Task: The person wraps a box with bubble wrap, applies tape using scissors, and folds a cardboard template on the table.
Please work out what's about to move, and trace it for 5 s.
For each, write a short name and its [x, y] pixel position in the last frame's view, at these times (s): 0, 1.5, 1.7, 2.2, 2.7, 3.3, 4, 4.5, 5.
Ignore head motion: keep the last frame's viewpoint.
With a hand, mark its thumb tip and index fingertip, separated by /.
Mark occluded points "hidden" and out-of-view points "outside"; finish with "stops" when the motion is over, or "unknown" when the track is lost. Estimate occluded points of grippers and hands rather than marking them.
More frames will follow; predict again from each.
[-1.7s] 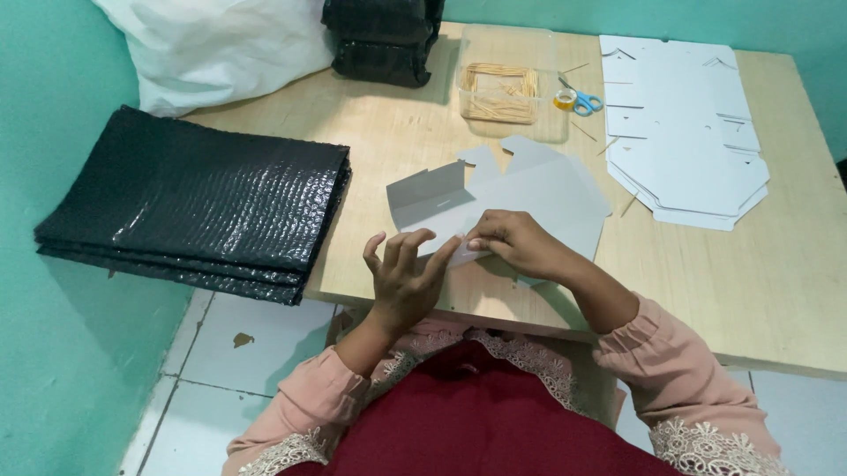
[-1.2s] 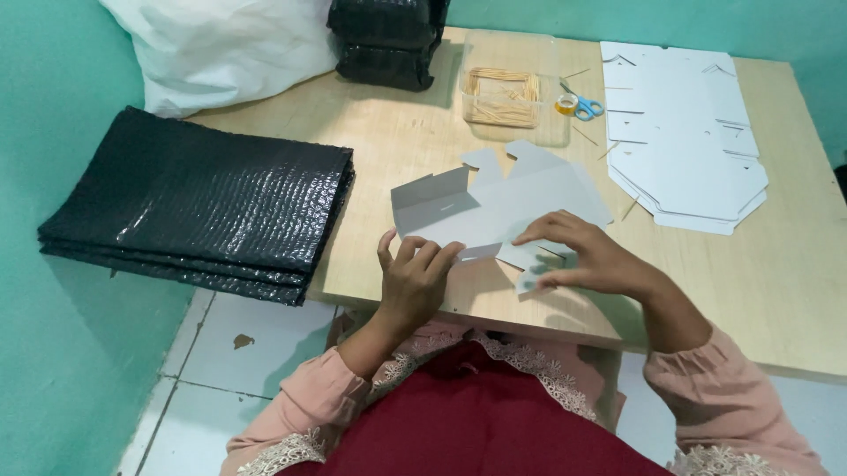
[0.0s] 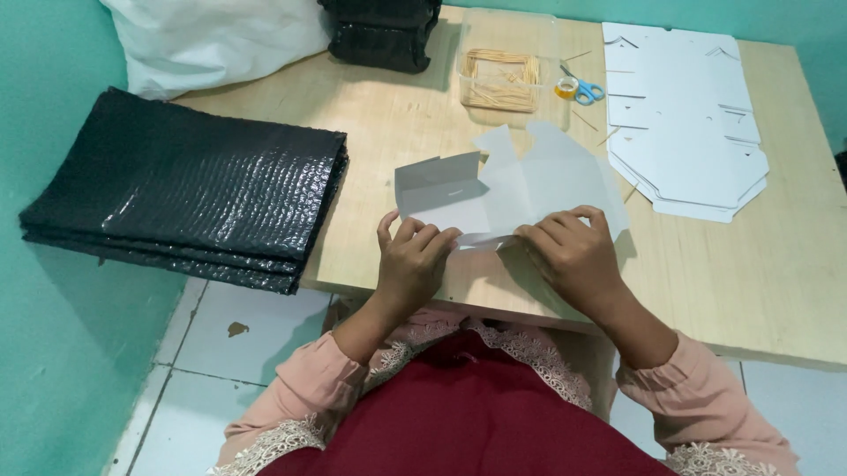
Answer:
white and gray cardboard box template: [507, 192] [511, 183] [512, 187] [516, 246] [466, 278] [457, 227] [479, 189] stops
left hand: [450, 240]/[456, 236] [457, 250]/[461, 240] [456, 248]/[461, 243] [445, 274]/[447, 273] [437, 226]/[454, 221] [336, 227]/[327, 218] [453, 257]/[464, 252] [478, 242]/[470, 239] [487, 235]/[477, 234]
right hand: [525, 237]/[520, 232] [468, 231]/[473, 239] [473, 238]/[474, 244] [664, 183]/[656, 145] [551, 255]/[530, 233] [539, 243]/[554, 242] [514, 237]/[514, 236] stops

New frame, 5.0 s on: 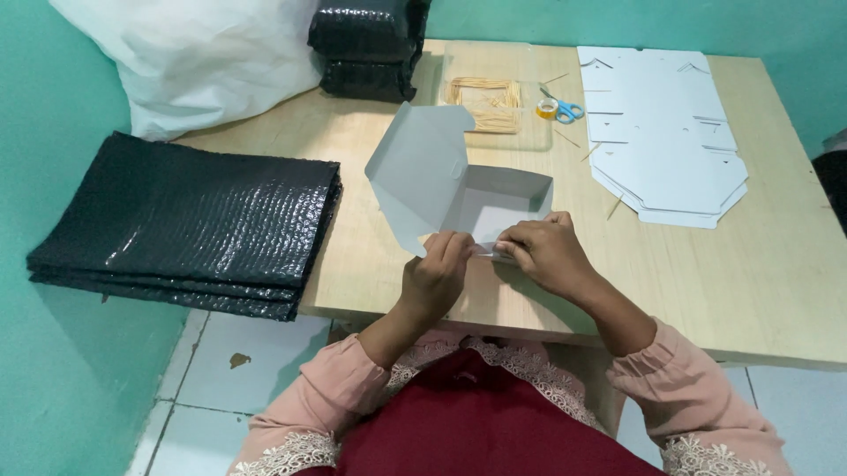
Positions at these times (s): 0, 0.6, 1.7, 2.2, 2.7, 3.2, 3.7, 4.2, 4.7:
left hand: [476, 247]/[467, 247] [483, 247]/[480, 247] [477, 245]/[478, 251] [475, 240]/[476, 246] [476, 237]/[478, 244] [483, 235]/[485, 236] [479, 242]/[483, 244] stops

